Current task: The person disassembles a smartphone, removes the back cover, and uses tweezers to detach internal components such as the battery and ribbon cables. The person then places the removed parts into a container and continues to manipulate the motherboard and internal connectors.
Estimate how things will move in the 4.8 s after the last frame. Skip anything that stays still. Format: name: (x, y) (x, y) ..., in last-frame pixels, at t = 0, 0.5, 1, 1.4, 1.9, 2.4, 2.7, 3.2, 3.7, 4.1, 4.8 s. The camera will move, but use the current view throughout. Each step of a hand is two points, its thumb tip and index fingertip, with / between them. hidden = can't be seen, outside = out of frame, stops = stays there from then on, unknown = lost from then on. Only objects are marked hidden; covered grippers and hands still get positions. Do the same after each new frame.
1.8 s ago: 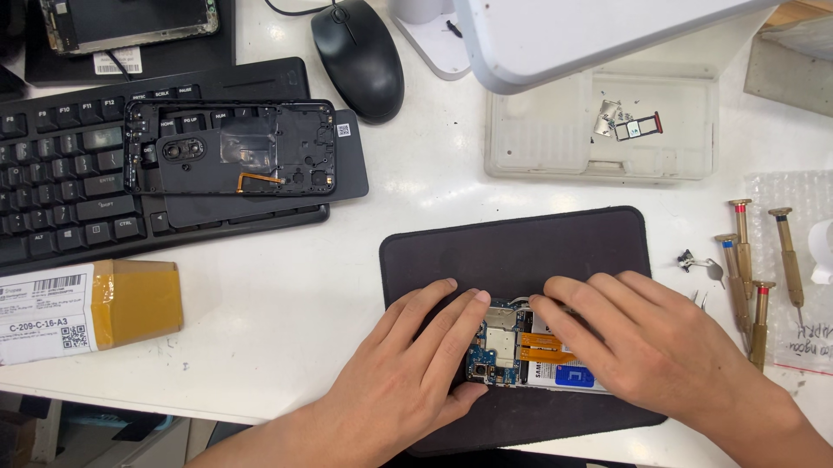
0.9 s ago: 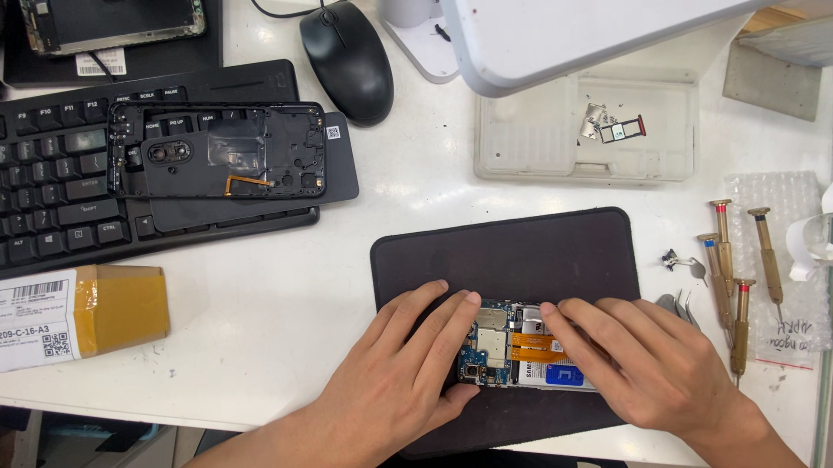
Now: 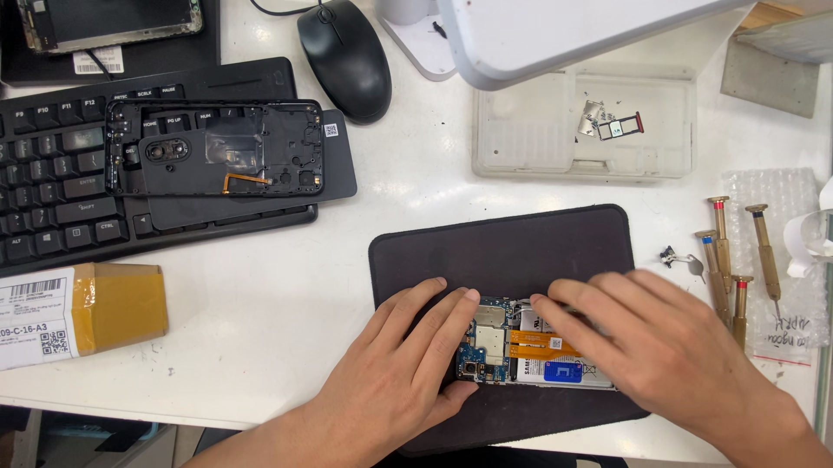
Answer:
curved metal tweezers: (562, 309) (557, 301) (560, 289) (561, 295) (560, 292) (567, 358) (571, 393) (563, 394) stops
right hand: (583, 340)/(541, 298) (578, 330)/(537, 293) (581, 326)/(539, 293) (577, 329)/(540, 290) (584, 326)/(546, 290) (581, 386)/(559, 360) (557, 416)/(543, 377) (558, 413)/(539, 381) (564, 420)/(544, 377) (558, 416)/(547, 381) (558, 421)/(550, 385)

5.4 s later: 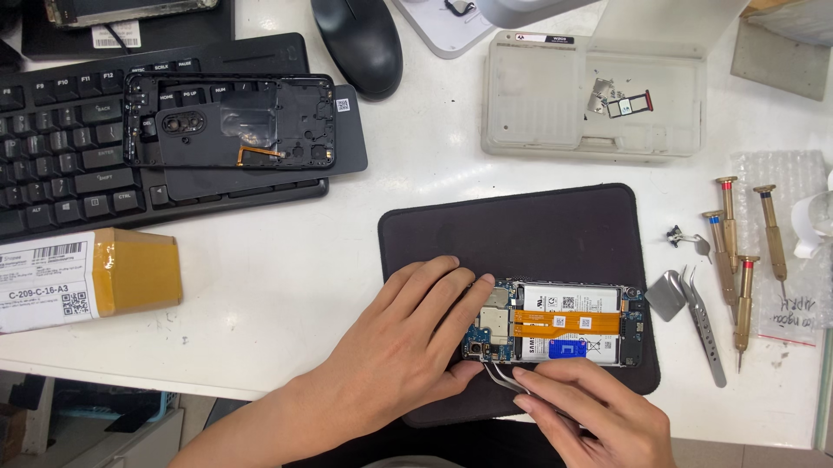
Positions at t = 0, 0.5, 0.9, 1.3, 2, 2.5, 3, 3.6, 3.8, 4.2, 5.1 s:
curved metal tweezers: (539, 402) (544, 392) (563, 393) (514, 358) (512, 356) (513, 356) (514, 355) (534, 361) (522, 380) (537, 388) (537, 378)
right hand: (525, 399)/(523, 371) (524, 393)/(525, 365) (530, 392)/(537, 364) (495, 364)/(496, 342) (491, 362)/(491, 334) (494, 360)/(492, 336) (496, 362)/(495, 342) (501, 366)/(498, 332) (492, 374)/(489, 337) (522, 396)/(507, 348) (532, 381)/(518, 351)

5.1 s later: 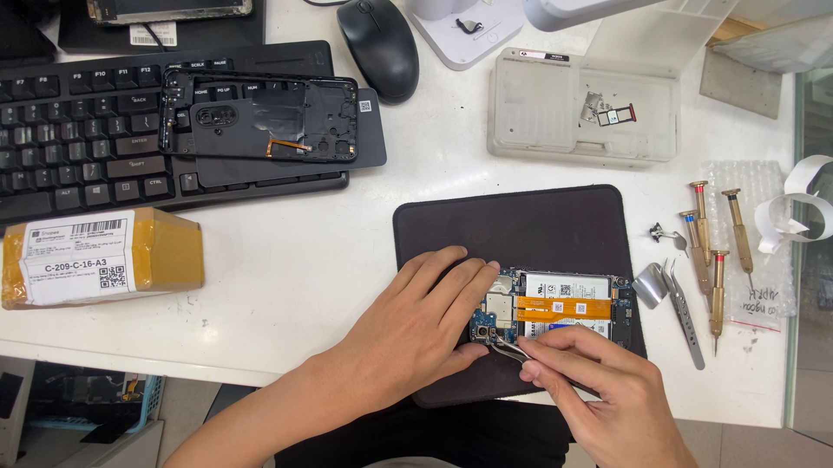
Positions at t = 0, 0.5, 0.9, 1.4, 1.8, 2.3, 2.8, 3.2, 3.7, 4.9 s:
curved metal tweezers: (540, 365) (541, 363) (549, 367) (529, 335) (531, 330) (572, 94) (557, 251) (546, 371) (524, 397) (536, 378)
larger camera module with connector: (483, 331) (482, 334) (482, 332) (504, 247) (525, 171) (554, 63) (549, 86) stops
right hand: (535, 368)/(522, 341) (538, 367)/(527, 339) (538, 369)/(532, 339) (514, 339)/(501, 317) (517, 328)/(510, 312) (567, 91)/(576, 81) (548, 243)/(559, 228) (511, 350)/(518, 335) (521, 360)/(513, 344) (512, 352)/(514, 332)

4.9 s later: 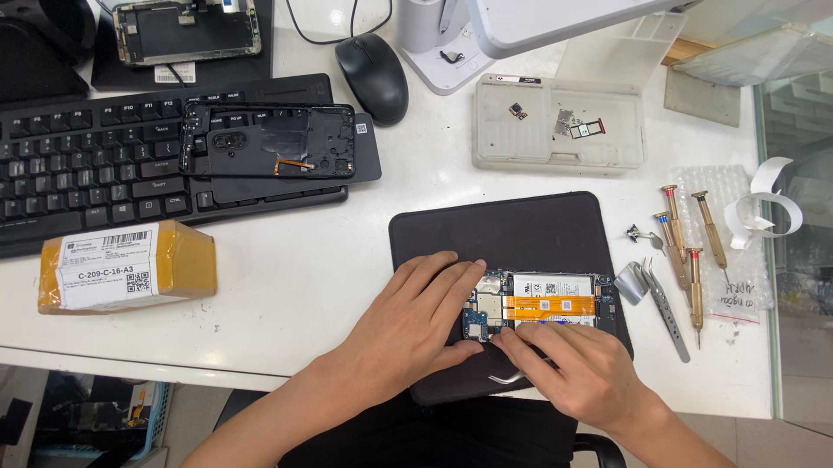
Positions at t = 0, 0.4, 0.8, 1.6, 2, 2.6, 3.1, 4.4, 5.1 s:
curved metal tweezers: (528, 374) (529, 373) (528, 375) (507, 384) (534, 393) (552, 383) (546, 380) hidden (632, 307)
orange ribbon cable: (551, 307) (551, 307) (551, 307) (551, 307) (551, 307) (551, 307) (551, 307) (542, 305) (597, 301)
tiny black square camera module: hidden hidden hidden hidden (497, 333) (497, 333) (508, 339) (528, 129) (528, 129)
right hand: (505, 352)/(505, 332) (510, 350)/(504, 332) (510, 350)/(507, 333) (505, 356)/(501, 341) (507, 365)/(513, 351) (527, 367)/(528, 342) (520, 358)/(519, 342) (526, 340)/(529, 304) (582, 315)/(598, 265)

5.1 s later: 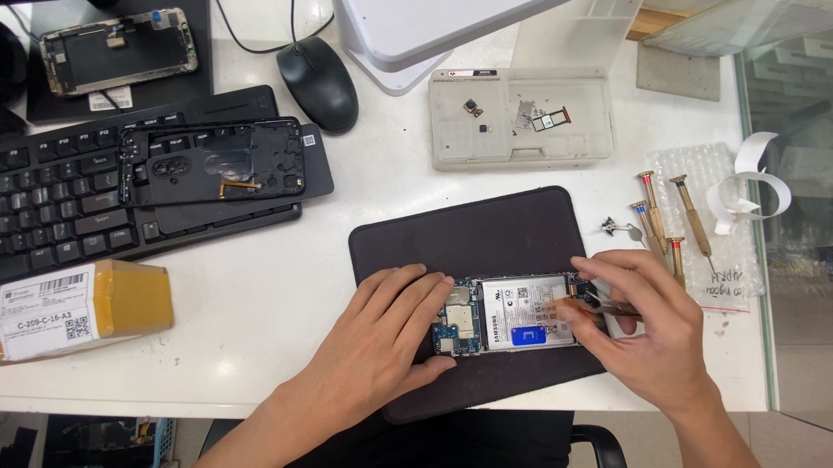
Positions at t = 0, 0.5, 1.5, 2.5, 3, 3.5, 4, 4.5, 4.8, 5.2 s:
curved metal tweezers: (612, 309) (577, 365) (495, 365) (491, 369) (522, 351) (538, 342) (489, 324) (477, 311) (473, 310) (468, 309)
orange ribbon cable: (573, 307) (526, 310) (526, 310) (526, 310) (526, 310) (526, 310) hidden hidden hidden hidden
left hand: (449, 367)/(447, 282) (448, 368)/(445, 284) (446, 369)/(446, 282) (442, 367)/(444, 284) (444, 365)/(444, 297) (447, 365)/(442, 304) (444, 365)/(436, 273) (439, 365)/(429, 266) stops
right hand: (561, 319)/(574, 266) (556, 385)/(539, 342) (489, 378)/(475, 346) (482, 387)/(476, 359) (508, 355)/(506, 331) (515, 338)/(516, 317) (470, 329)/(469, 311) (455, 325)/(454, 305) stops

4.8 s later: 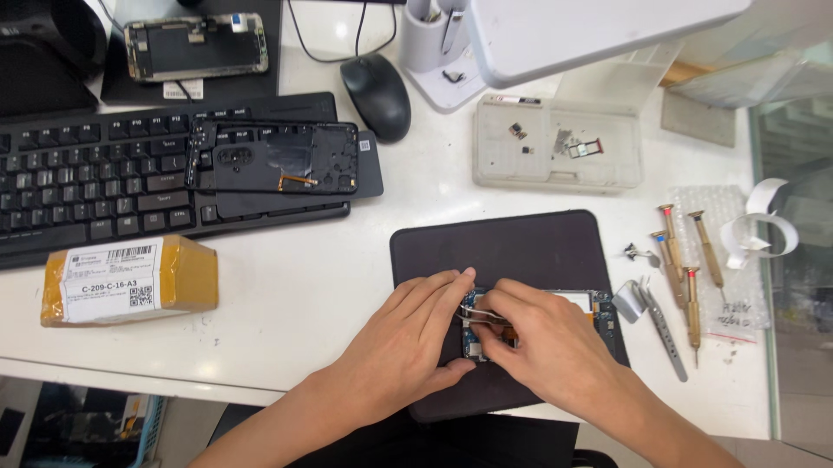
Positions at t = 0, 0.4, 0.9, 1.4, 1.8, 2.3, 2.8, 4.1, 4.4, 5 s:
curved metal tweezers: (500, 320) (494, 319) (497, 319) (492, 319) (493, 318) (493, 318) (499, 329) (519, 159) (534, 164) (600, 337)
opened smartphone with exposed board and battery: (539, 325) (539, 325) (539, 325) (539, 325) (539, 325) (539, 325) (539, 325) (539, 325) (539, 325) (511, 311)
small camera module with flex tab: hidden hidden hidden hidden (459, 320) (459, 320) (464, 324) (491, 153) stops
left hand: (466, 370)/(468, 272) (465, 374)/(466, 272) (468, 372)/(461, 264) (468, 373)/(462, 264) (466, 373)/(462, 263) (467, 372)/(461, 263) (466, 371)/(459, 262) (468, 371)/(459, 260) (467, 373)/(458, 261) (460, 369)/(447, 273)
right hand: (479, 334)/(480, 313) (478, 332)/(482, 316) (478, 333)/(482, 315) (479, 334)/(481, 314) (480, 331)/(486, 317) (480, 333)/(484, 318) (480, 337)/(481, 317) (511, 165)/(512, 152) (524, 171)/(527, 158) (573, 341)/(573, 304)

